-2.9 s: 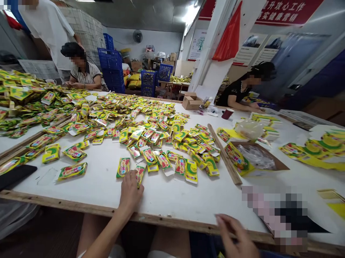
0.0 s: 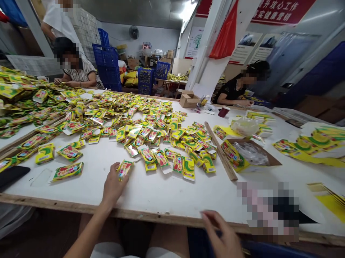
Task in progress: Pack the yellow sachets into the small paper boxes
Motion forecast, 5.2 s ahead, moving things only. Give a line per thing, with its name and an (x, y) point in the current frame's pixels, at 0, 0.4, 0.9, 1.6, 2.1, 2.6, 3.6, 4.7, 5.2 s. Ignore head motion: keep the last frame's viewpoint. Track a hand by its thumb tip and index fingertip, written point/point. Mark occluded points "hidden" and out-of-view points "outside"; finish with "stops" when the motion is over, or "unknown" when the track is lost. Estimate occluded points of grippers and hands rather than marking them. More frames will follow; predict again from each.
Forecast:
yellow-green paper box: (124, 170) (153, 193) (137, 184) hidden hidden hidden hidden hidden hidden
yellow-green paper box: (147, 155) (147, 155) (147, 155) (147, 155) (147, 154) (155, 199) (157, 199) hidden hidden
left hand: (128, 174)/(120, 164) (151, 195)/(146, 179) (121, 180)/(119, 174) (114, 165)/(117, 159) (147, 153)/(140, 147) (152, 195)/(155, 185) (156, 187)/(156, 186) (150, 171)/(151, 165) (150, 166)/(146, 165)
right hand: (192, 214)/(191, 211) (161, 191)/(163, 182) (169, 200)/(170, 190) (163, 197)/(162, 195) (164, 197)/(161, 195) (161, 194)/(162, 185) (161, 189)/(160, 186) unknown

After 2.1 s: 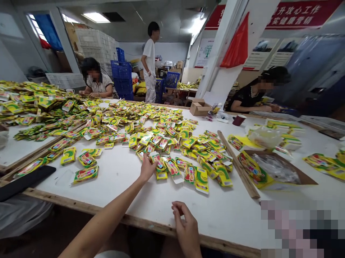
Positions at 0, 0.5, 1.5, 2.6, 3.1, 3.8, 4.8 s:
yellow-green paper box: (157, 161) (166, 209) (168, 209) hidden hidden hidden hidden
yellow-green paper box: (161, 173) (161, 173) (161, 173) (160, 169) (158, 169) (172, 205) (170, 204)
left hand: (158, 160)/(151, 153) (163, 204)/(166, 194) (167, 196)/(167, 195) (161, 179)/(161, 172) (161, 173)/(157, 172) (167, 204)/(166, 191) (159, 207)/(160, 197)
right hand: (175, 208)/(172, 205) (172, 204)/(173, 195) (173, 198)/(171, 196) unknown

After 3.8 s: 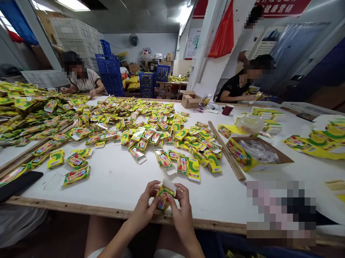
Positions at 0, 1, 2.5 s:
left hand: (160, 196)/(159, 183) (152, 199)/(152, 189) (158, 188)/(160, 188)
right hand: (170, 194)/(174, 185) (170, 201)/(171, 195) (163, 189)/(162, 188)

